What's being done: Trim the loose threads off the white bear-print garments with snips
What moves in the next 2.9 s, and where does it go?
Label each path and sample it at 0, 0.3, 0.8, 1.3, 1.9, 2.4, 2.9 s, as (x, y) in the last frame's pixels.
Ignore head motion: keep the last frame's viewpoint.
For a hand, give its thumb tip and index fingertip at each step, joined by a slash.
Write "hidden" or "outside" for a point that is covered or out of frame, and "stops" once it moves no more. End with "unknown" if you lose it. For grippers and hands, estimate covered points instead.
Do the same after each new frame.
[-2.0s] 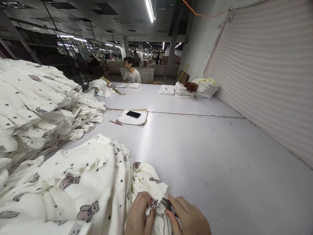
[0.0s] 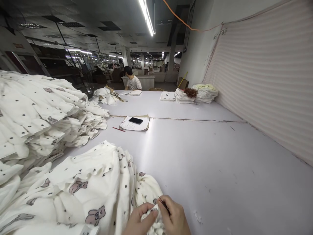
black thread snips: (165, 206) (173, 209) (168, 211) (179, 209) (178, 222) (177, 219) outside
white bear-print garment: (148, 196) (150, 199) (148, 198) (151, 198) (151, 199) (151, 199) (133, 214)
left hand: (157, 208)/(157, 213) (153, 204)/(155, 208) (157, 208)/(158, 205) (159, 214)/(161, 211) (155, 223)/(161, 211) (156, 220)/(161, 211) (135, 174)/(138, 170)
right hand: (159, 201)/(158, 208) (165, 208)/(163, 201) (163, 207)/(160, 207) (170, 205)/(171, 215) (172, 219)/(169, 224) (173, 215)/(171, 222) (209, 220)/(197, 218)

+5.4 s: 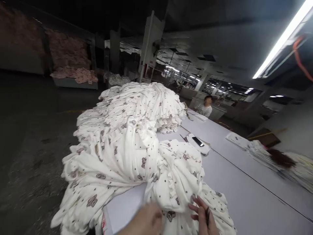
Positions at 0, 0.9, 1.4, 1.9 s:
black thread snips: hidden (208, 213) (205, 205) (189, 188)
white bear-print garment: hidden (184, 167) (182, 167) (179, 161)

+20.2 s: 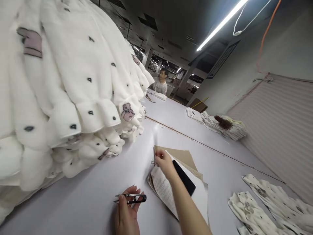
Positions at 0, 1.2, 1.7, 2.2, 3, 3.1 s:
black thread snips: (132, 198) (161, 211) (152, 209) (143, 208) hidden hidden
clipped paper notepad: (179, 186) (179, 186) (179, 186) (158, 192) (115, 194) (116, 191)
black smartphone: (184, 178) (184, 178) (184, 178) (168, 178) (129, 184) (128, 185)
red pencil: (160, 156) (191, 193) (178, 159) (173, 189) (127, 215) (121, 212)
left hand: (122, 193)/(133, 189) (164, 199)/(161, 202) unknown
right hand: (156, 156)/(156, 156) (186, 190)/(186, 197) (180, 153)/(181, 150) (180, 181)/(177, 183) (143, 205)/(141, 185) (140, 197)/(137, 179)

